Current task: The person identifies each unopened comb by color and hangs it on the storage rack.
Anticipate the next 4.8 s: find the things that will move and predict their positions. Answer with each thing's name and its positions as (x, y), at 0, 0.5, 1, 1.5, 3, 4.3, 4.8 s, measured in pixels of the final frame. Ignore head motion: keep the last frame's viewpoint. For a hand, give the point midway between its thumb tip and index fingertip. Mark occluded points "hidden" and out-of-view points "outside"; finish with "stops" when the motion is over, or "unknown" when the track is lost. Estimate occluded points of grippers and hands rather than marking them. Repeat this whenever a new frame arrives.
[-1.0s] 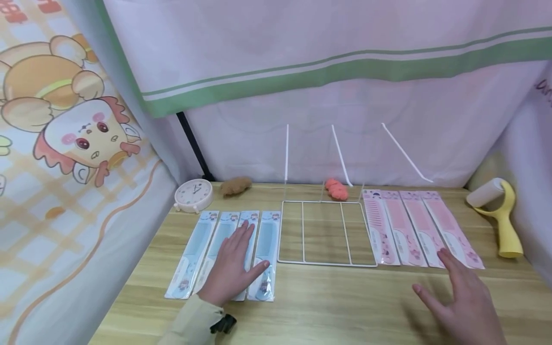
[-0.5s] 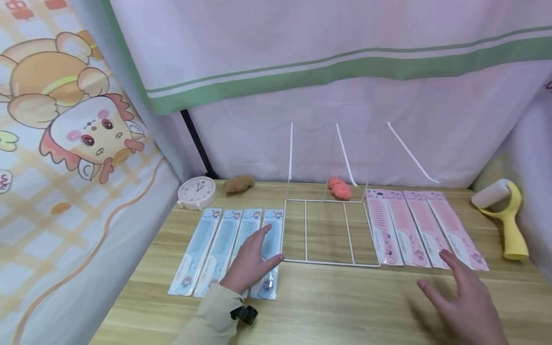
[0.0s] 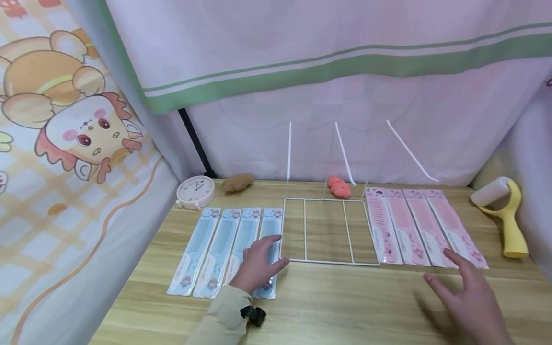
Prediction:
right hand: (431, 259) (433, 257) (444, 254) (459, 246) (466, 254) (486, 256) (465, 260)

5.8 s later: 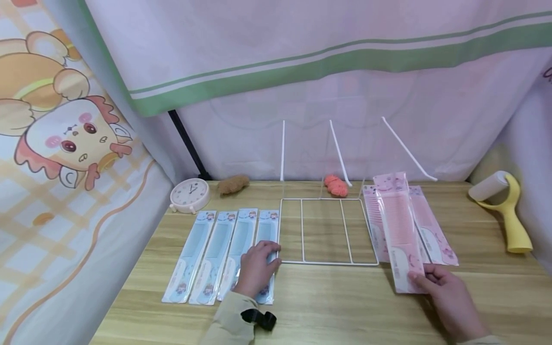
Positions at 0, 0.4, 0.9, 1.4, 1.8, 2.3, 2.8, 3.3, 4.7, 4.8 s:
pink comb in packaging: (400, 233) (381, 233) (373, 237) (369, 237) (365, 236) (361, 234) (358, 234) (354, 231) (333, 209) (333, 209)
right hand: (404, 269) (389, 269) (382, 275) (378, 276) (375, 275) (372, 272) (366, 270) (358, 268) (343, 250) (343, 246)

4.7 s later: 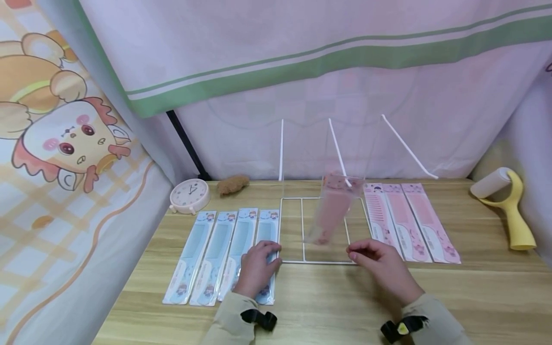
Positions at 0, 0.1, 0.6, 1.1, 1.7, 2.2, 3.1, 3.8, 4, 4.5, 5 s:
pink comb in packaging: (334, 210) (334, 210) (343, 216) (340, 212) (337, 204) (335, 194) (332, 179) (330, 167) (329, 163) (325, 158) (325, 158)
right hand: (344, 249) (344, 245) (345, 225) (342, 224) (340, 213) (338, 202) (335, 186) (335, 172) (336, 169) (336, 168) (337, 174)

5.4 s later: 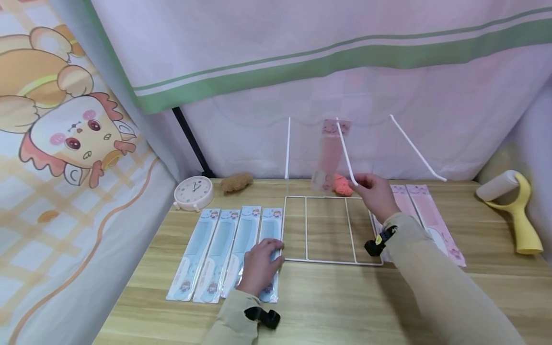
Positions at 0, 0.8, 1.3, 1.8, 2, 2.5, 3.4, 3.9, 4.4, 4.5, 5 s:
right hand: (345, 180) (356, 197) (376, 206) (401, 210) (408, 212) (420, 219) (439, 230) (441, 237) stops

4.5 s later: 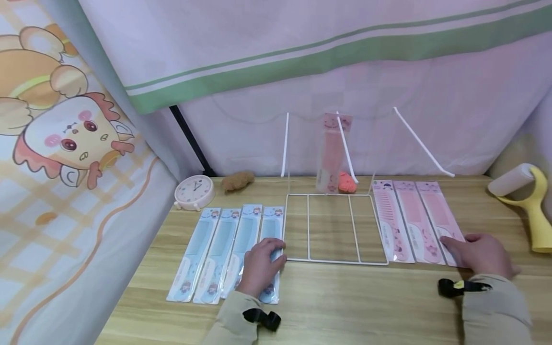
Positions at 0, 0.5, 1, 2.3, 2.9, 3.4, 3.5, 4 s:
pink comb in packaging: (445, 220) (442, 221) (444, 220) (453, 201) (456, 187) (459, 182) (460, 182) (464, 181)
right hand: (450, 237) (449, 238) (454, 236) (459, 223) (456, 219) (447, 217) stops

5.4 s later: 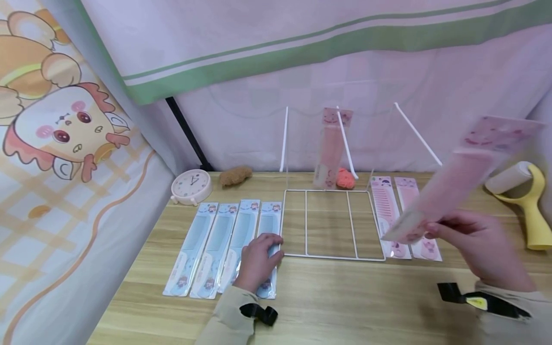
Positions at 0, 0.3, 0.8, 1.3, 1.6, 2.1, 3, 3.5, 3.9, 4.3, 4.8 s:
pink comb in packaging: (454, 184) (432, 187) (392, 195) (369, 206) (360, 211) (350, 217) (347, 220) (345, 214) (345, 212) (344, 206) (341, 197)
right hand: (420, 222) (406, 225) (380, 233) (357, 239) (352, 242) (347, 249) (345, 250) (342, 243) (341, 239) (340, 232) (337, 223)

